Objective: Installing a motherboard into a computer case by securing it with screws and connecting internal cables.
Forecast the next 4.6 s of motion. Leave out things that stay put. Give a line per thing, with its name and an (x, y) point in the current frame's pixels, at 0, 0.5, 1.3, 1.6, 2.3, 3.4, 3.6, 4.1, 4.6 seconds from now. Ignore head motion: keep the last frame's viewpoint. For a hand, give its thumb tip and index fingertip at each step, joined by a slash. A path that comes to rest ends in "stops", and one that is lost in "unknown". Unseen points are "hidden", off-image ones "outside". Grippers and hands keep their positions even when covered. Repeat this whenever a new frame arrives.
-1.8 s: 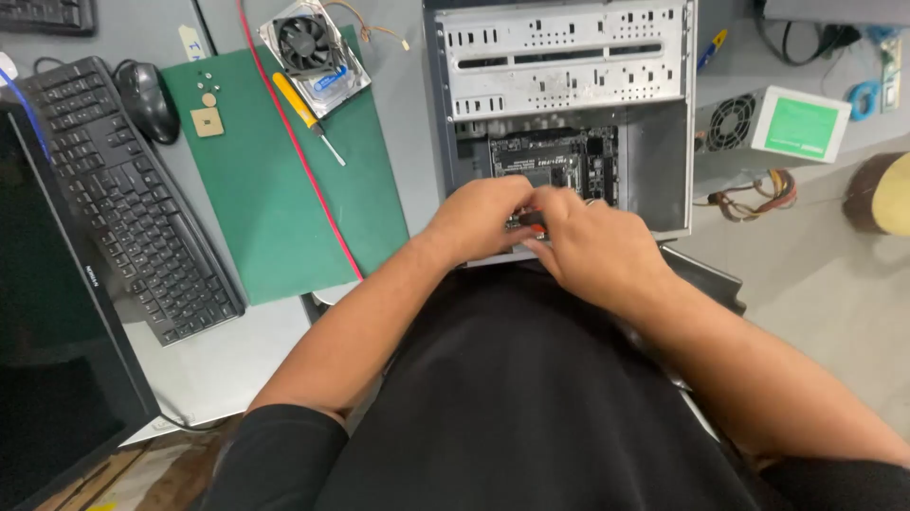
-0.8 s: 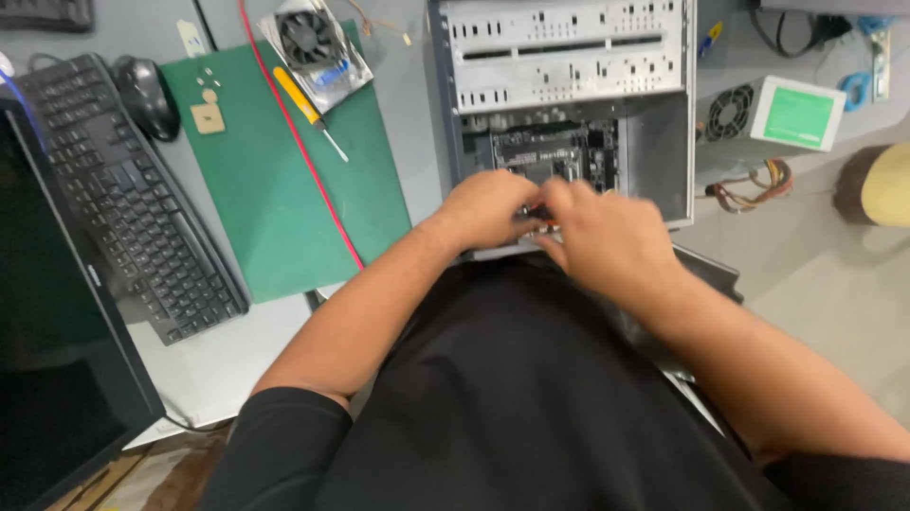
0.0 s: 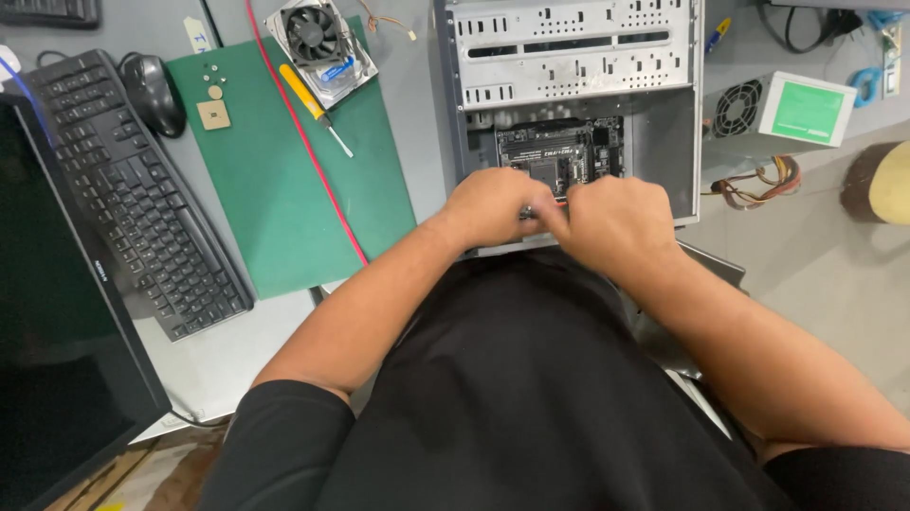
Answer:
orange and black screwdriver: (557, 203) (548, 218) (553, 210) (538, 210) (541, 218) (677, 185) (673, 201) stops
left hand: (544, 226)/(548, 229) (544, 239)/(541, 221) (533, 224)/(541, 213) (531, 236)/(548, 198) (538, 231)/(539, 214) (545, 196)/(555, 182) (598, 259)/(597, 206) (602, 241)/(601, 201) (601, 241)/(603, 203)
right hand: (544, 200)/(586, 220) (533, 232)/(580, 220) (532, 211)/(591, 235) (538, 220)/(572, 214) (550, 241)/(567, 211) (711, 210)/(718, 178) (706, 224)/(708, 195) (687, 215)/(695, 195) (691, 211)/(694, 193)

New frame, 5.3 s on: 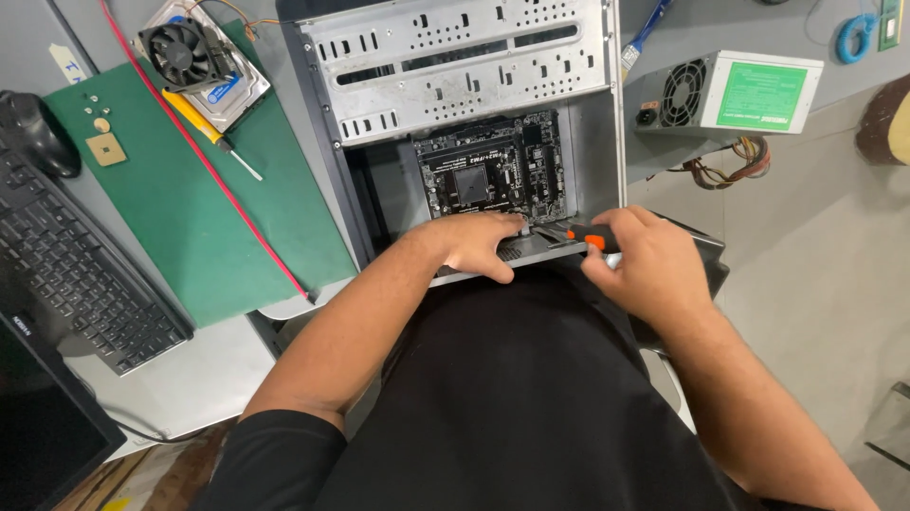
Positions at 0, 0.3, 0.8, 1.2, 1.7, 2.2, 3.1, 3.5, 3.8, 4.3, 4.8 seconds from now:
orange and black screwdriver: (573, 234) (573, 230) (588, 215) (568, 224) (565, 239) (570, 224) (572, 240) (580, 231) (591, 230) (588, 233) (830, 77)
left hand: (504, 276)/(521, 222) (503, 275)/(520, 222) (545, 251)/(567, 214) (544, 236)/(589, 191) (563, 260)/(583, 232) (565, 258)/(583, 225) (565, 258)/(580, 229) (562, 259)/(611, 213) (587, 256)/(595, 220) (563, 260)/(595, 165) (507, 234)/(499, 240)
right hand: (591, 250)/(600, 225) (595, 246)/(601, 222) (565, 215)/(616, 231) (589, 247)/(603, 226) (581, 252)/(592, 224) (566, 232)/(608, 233) (582, 246)/(613, 244) (583, 238)/(616, 219) (592, 249)/(608, 212) (592, 250)/(599, 214) outside

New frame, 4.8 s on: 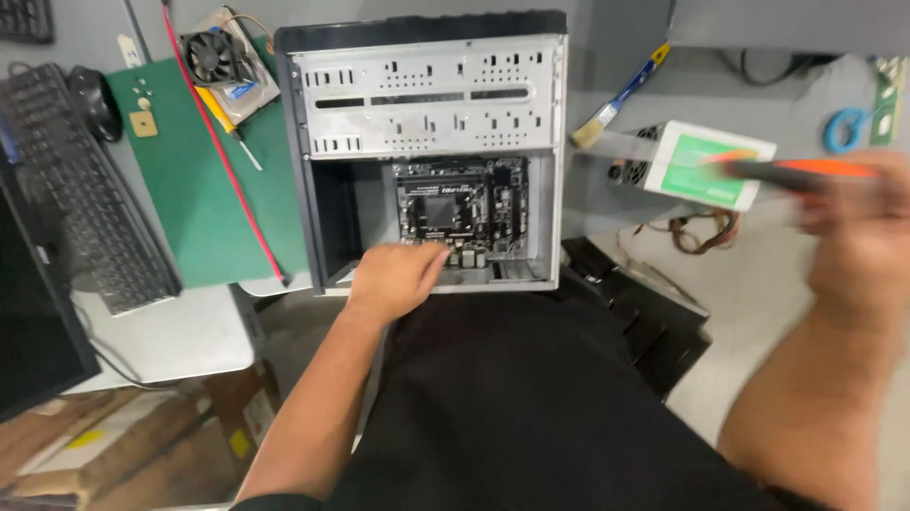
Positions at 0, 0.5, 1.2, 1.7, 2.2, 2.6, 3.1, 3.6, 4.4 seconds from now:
orange and black screwdriver: (728, 168) (805, 173) (776, 144) stops
open computer case with motherboard: (427, 156) (427, 156) (427, 156) (427, 156) (427, 163) (393, 207) (426, 98) (429, 91) (424, 106)
thin white wire: hidden hidden hidden hidden hidden hidden (543, 243) (552, 190) (557, 198)
left hand: (441, 257)/(438, 262) (450, 262)/(430, 281) outside (576, 423)/(571, 316) (435, 307)/(440, 293) (396, 291)/(380, 281) (408, 1)/(316, 48) outside outside/(322, 25)
right hand: (834, 174)/(833, 177) (769, 204)/(768, 210) (790, 182)/(781, 185) (760, 272)/(763, 265) (558, 252)/(553, 241) (587, 294)/(572, 298) (592, 233)/(587, 225) (533, 204)/(546, 186) (558, 196)/(554, 217)

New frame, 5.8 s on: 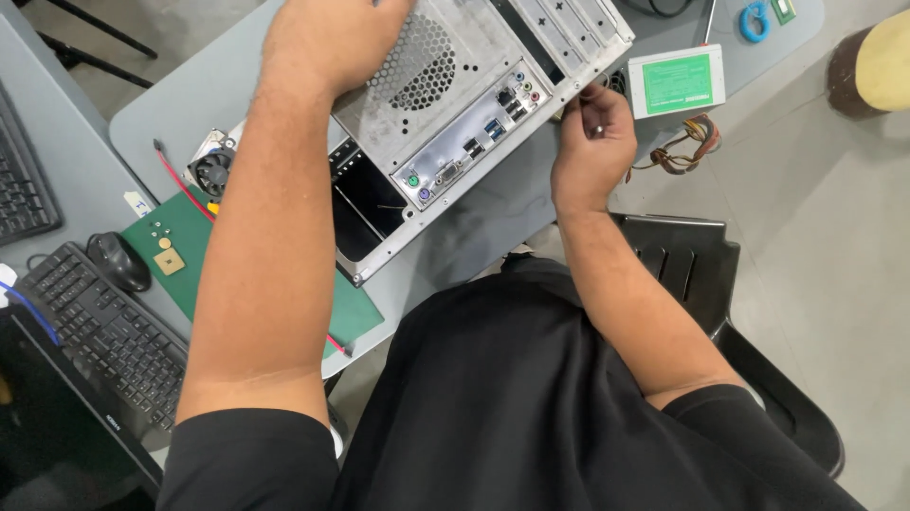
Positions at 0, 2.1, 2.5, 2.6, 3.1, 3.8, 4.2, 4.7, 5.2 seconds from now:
thin white wire: (574, 105) (572, 141) (568, 149) (568, 149) (563, 155) (559, 131) (563, 123) hidden hidden
right hand: (571, 99)/(581, 89) (595, 98)/(601, 109) (556, 183)/(573, 159) (549, 201)/(552, 187) (569, 181)/(570, 190) (562, 137)/(561, 139) (567, 115)/(572, 110) (573, 119)/(587, 103) (553, 110)/(572, 97)

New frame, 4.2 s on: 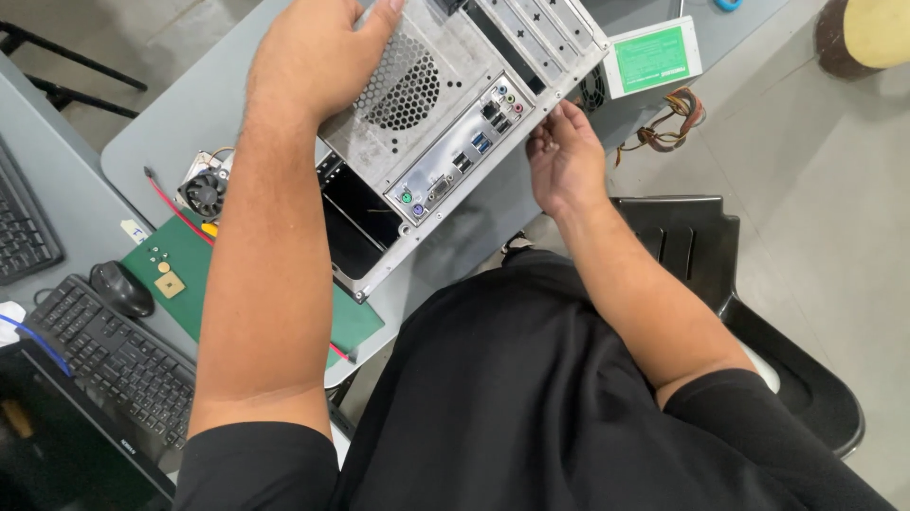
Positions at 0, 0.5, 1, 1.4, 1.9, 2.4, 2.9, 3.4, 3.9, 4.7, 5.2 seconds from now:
open computer case with motherboard: (424, 114) (426, 114) (431, 115) (431, 116) (432, 114) (457, 144) (426, 172) (425, 179) (426, 170) stops
thin white wire: (549, 122) hidden hidden hidden hidden hidden (534, 152) (534, 152) (529, 149) (554, 173) (544, 170)
left hand: (391, 1)/(335, 51) (396, 2)/(337, 53) (398, 2)/(348, 65) (399, 4)/(345, 62) (395, 4)/(373, 44) (435, 40)/(382, 93) (510, 230)/(477, 241) (528, 253)/(508, 264) (522, 154)/(513, 150) (556, 187)/(549, 187) (543, 179)/(530, 181)
right hand: (552, 113)/(556, 108) (558, 117)/(571, 100) (537, 112)/(555, 97) (532, 113)/(552, 100) (560, 98)/(569, 99) (579, 110)/(591, 118) (565, 202)/(557, 191) (577, 182)/(568, 183) (581, 149)/(565, 145) stops

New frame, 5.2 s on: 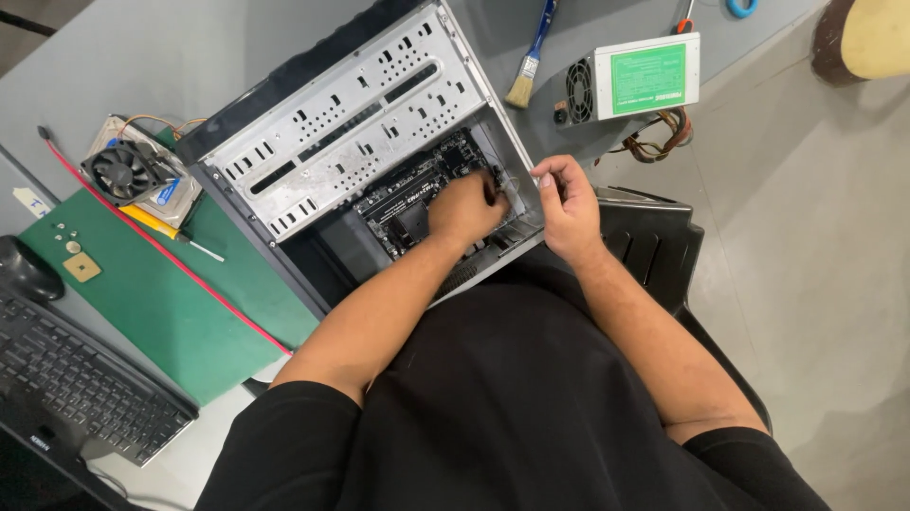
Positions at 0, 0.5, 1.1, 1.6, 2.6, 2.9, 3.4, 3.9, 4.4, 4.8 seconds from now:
thin white wire: (505, 196) (508, 185) (505, 186) (522, 210) (516, 212) (527, 215) (500, 177) (501, 171) (489, 165) (493, 168)
left hand: (505, 201)/(492, 198) (497, 191)/(499, 180) (493, 200)/(490, 187) (520, 224)/(521, 221) (516, 233)/(506, 232) (519, 218)/(527, 217) (496, 184)/(493, 173) (500, 165)/(498, 162) (482, 168)/(479, 159) (481, 176)/(490, 162)

